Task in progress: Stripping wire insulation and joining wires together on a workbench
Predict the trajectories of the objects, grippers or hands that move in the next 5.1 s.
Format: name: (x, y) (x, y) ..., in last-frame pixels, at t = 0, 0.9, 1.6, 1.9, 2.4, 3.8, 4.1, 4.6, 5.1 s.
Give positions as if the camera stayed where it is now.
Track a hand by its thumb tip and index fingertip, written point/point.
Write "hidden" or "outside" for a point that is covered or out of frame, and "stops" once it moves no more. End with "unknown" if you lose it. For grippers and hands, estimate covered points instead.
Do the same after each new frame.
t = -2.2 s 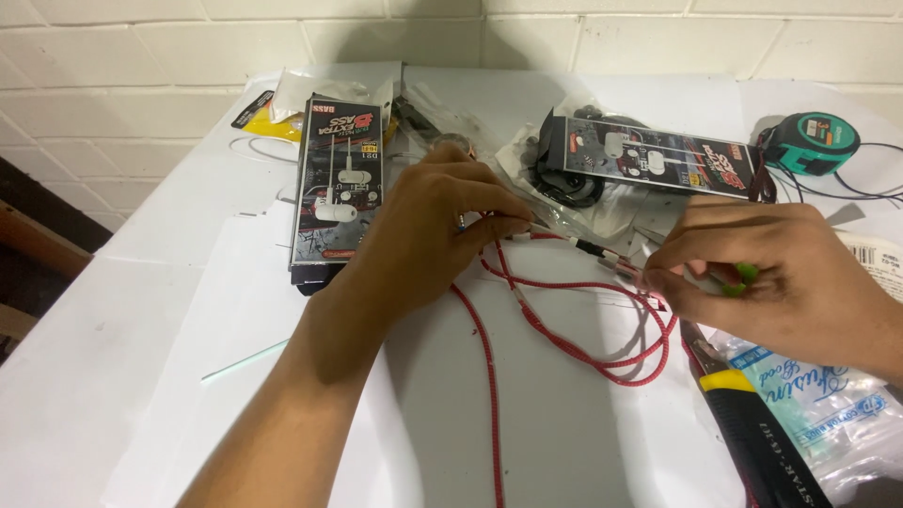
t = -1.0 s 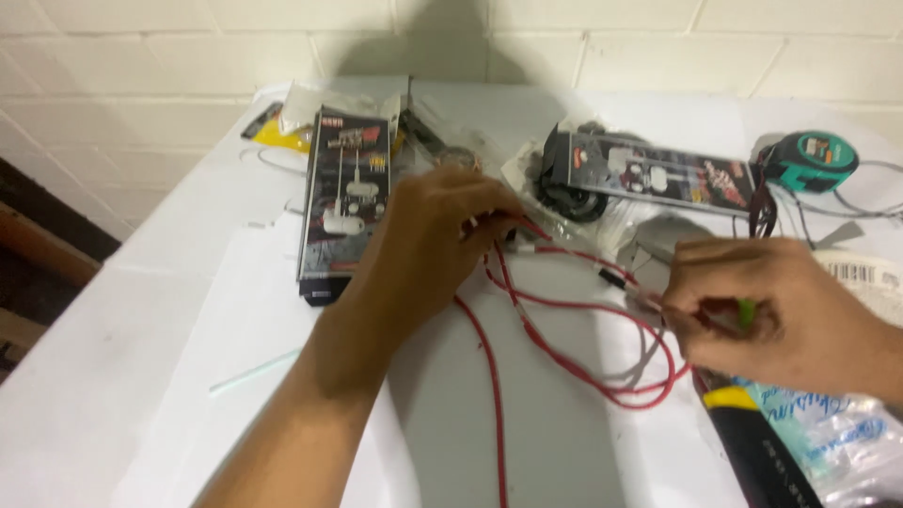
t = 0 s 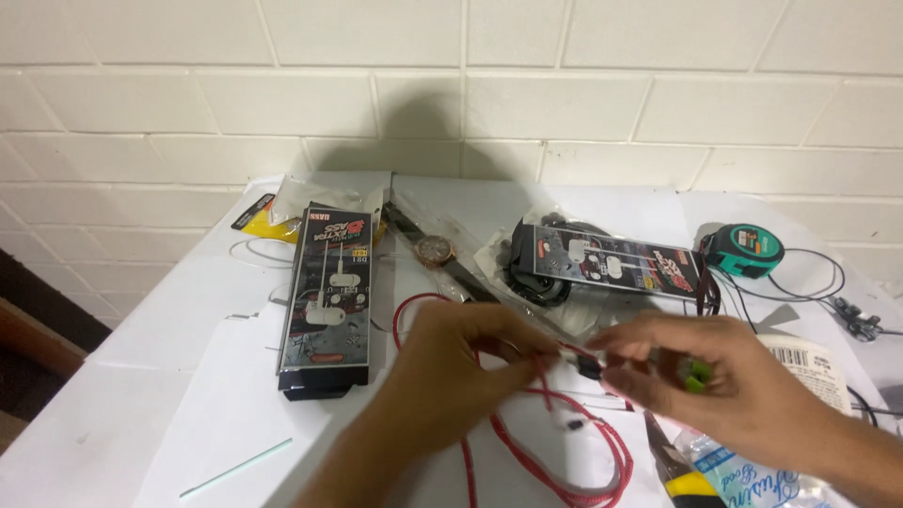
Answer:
red braided cable: (536, 409) (540, 419) (549, 413) (541, 402) (451, 375) (463, 381) (476, 397) (482, 396) (486, 387)
small pink craft knife: (627, 396) (627, 396) (627, 396) (627, 396) (627, 396) (627, 396) (630, 391) (527, 323) (534, 320)
left hand: (547, 366)/(561, 350) (584, 387)/(582, 405) (596, 406)/(551, 432) (605, 385)/(569, 422) (390, 232)/(394, 218) (585, 360)/(574, 411) (549, 379)/(518, 410) (524, 334)/(536, 369) (507, 335)/(517, 369)
right hand: (619, 382)/(585, 352) (613, 395)/(598, 357) (615, 379)/(589, 361) (619, 385)/(595, 358) (596, 349)/(574, 318) (621, 356)/(596, 343) (617, 407)/(615, 360) (553, 343)/(544, 313) (558, 351)/(545, 326)

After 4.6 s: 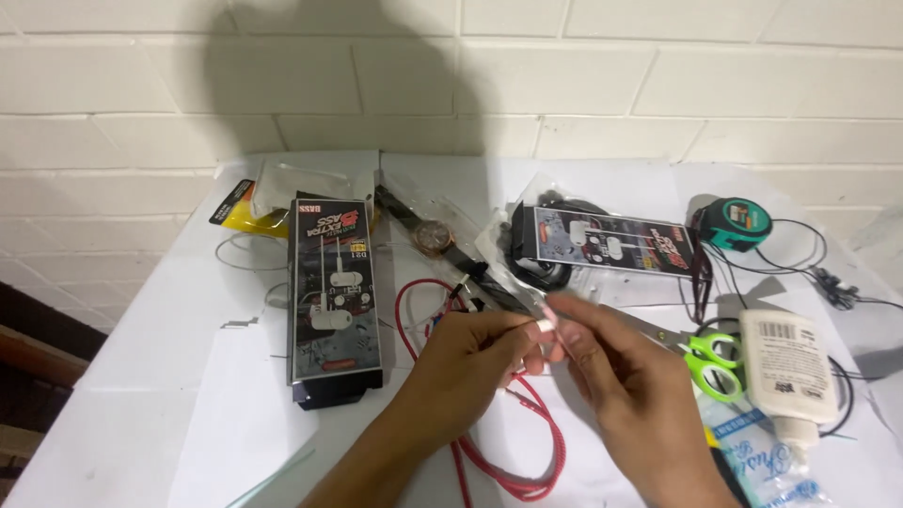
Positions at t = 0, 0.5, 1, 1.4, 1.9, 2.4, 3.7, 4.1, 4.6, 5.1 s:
red braided cable: (501, 391) (505, 383) (490, 395) (487, 413) (516, 448) (514, 450) (519, 462) stops
small pink craft knife: (557, 333) (558, 326) (557, 324) (551, 342) (623, 363) (640, 373) (606, 370) (611, 359) (608, 365) (605, 358)
left hand: (540, 329)/(553, 362) (522, 330)/(535, 365) (547, 329)/(544, 375) (537, 326)/(530, 368) (586, 334)/(599, 348) (583, 340)/(594, 351) (573, 333)/(596, 349) (580, 336)/(602, 363) (582, 341)/(602, 346) (587, 338)/(606, 363)
right hand: (568, 335)/(554, 302) (570, 340)/(553, 313) (573, 338)/(552, 310) (564, 338)/(546, 310) (626, 361)/(582, 324) (617, 361)/(576, 316) (605, 342)/(574, 317) (620, 337)/(588, 317) stops

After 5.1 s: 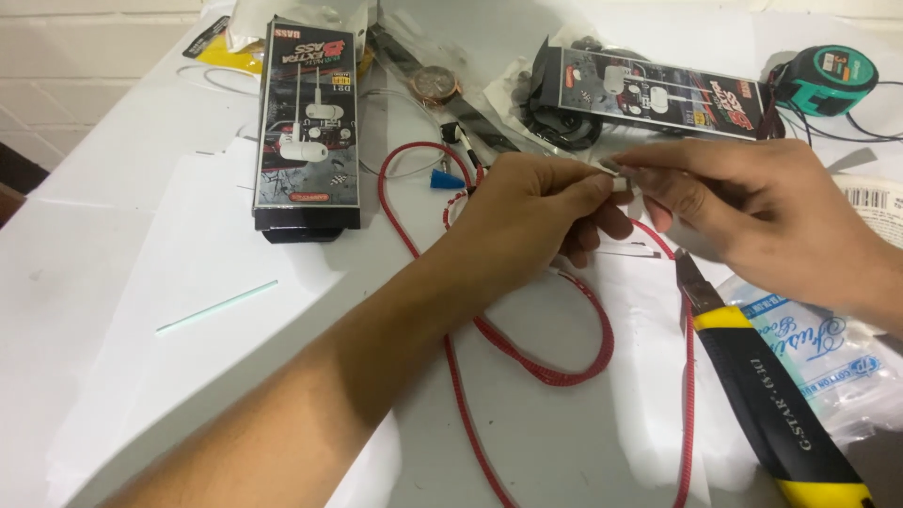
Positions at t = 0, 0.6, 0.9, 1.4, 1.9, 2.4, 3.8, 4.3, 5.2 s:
red braided cable: (508, 325) (508, 325) (509, 317) (508, 311) (514, 310) (511, 305) (513, 304) (515, 306) (521, 300)
small pink craft knife: (632, 174) (636, 175) (637, 180) (633, 173) (633, 168) (638, 169) (634, 164) stops
left hand: (613, 180)/(633, 214) (609, 184)/(637, 197) (614, 186)/(626, 212) (612, 174)/(619, 216) (618, 176)/(626, 210) (615, 174)/(630, 209) (608, 165)/(615, 206) (606, 157)/(621, 181) (608, 147)/(630, 155)
right hand: (650, 187)/(613, 156) (649, 185)/(615, 167) (647, 196)/(610, 170) (638, 180)/(607, 188) (644, 177)/(613, 180) (644, 178)/(614, 179) (653, 177)/(610, 152) (647, 180)/(614, 136) (643, 181)/(610, 140)

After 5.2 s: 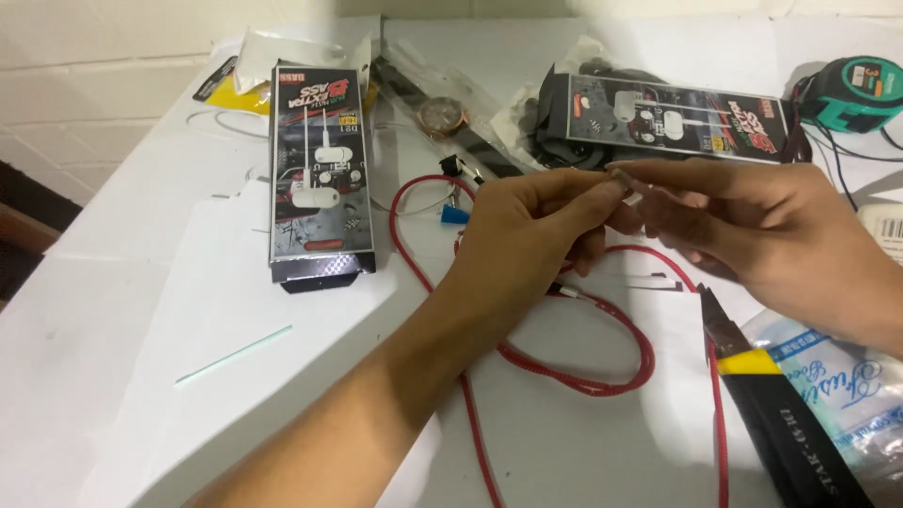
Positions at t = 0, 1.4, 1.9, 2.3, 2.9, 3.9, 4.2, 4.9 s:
left hand: (615, 188)/(639, 193) (631, 221)/(648, 212) (622, 220)/(647, 223) (621, 213)/(643, 208) (615, 214)/(638, 225) (623, 220)/(645, 223) (624, 213)/(644, 206) (631, 214)/(645, 212)
right hand: (654, 216)/(618, 170) (660, 220)/(621, 194) (653, 221)/(614, 195) (653, 217)/(610, 199) (657, 219)/(618, 185) (657, 223)/(622, 193) (663, 208)/(606, 184) (667, 212)/(619, 192)

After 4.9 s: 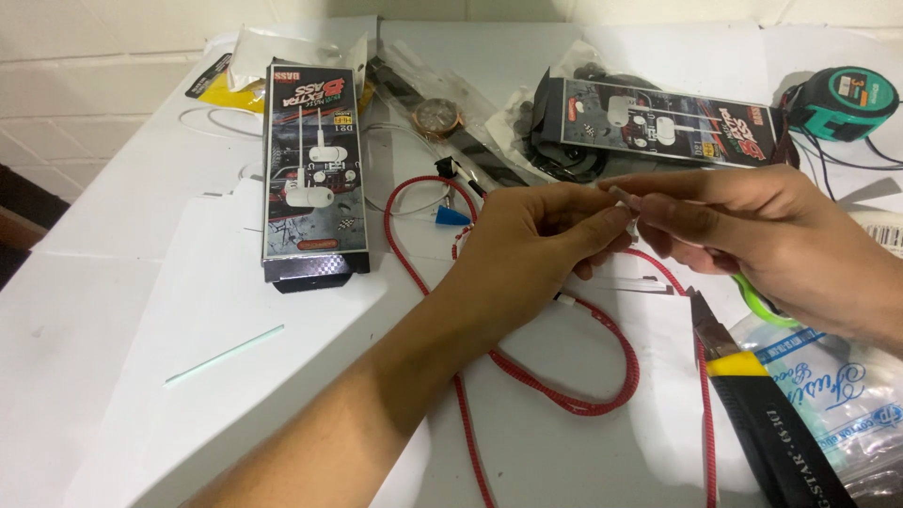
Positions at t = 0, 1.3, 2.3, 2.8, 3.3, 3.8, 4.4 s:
small pink craft knife: (632, 202) (633, 203) (631, 201) (643, 188) (647, 181) (637, 205) (636, 194)
right hand: (659, 214)/(612, 194) (657, 221)/(621, 192) (653, 218)/(616, 193) (658, 206)/(617, 167) (668, 187)/(623, 165) (645, 220)/(609, 178) (646, 216)/(611, 178)

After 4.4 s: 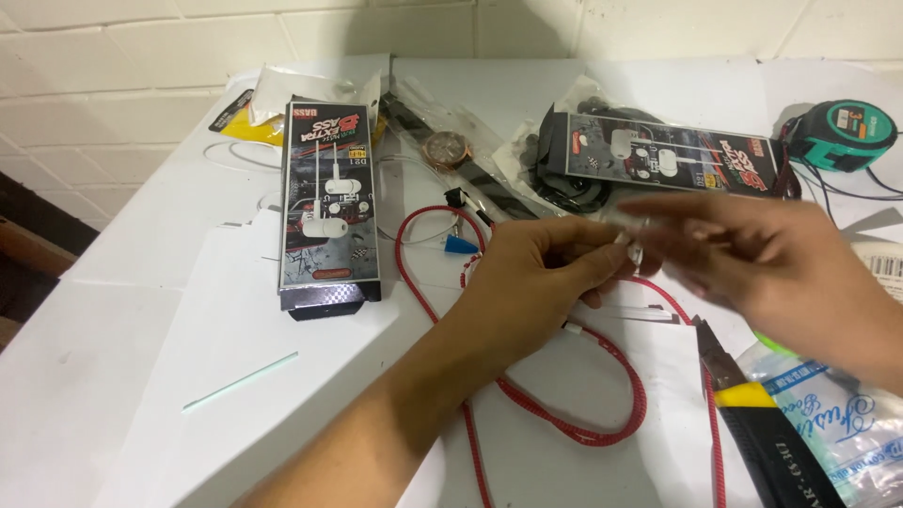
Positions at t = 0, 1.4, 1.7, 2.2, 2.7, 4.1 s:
red braided cable: (525, 381) (525, 380) (525, 381) (522, 382) (524, 383) (536, 355)
right hand: (649, 247)/(615, 210) (667, 243)/(619, 209) (667, 240)/(623, 206) (650, 245)/(618, 215) (656, 241)/(619, 214) (662, 234)/(630, 212)

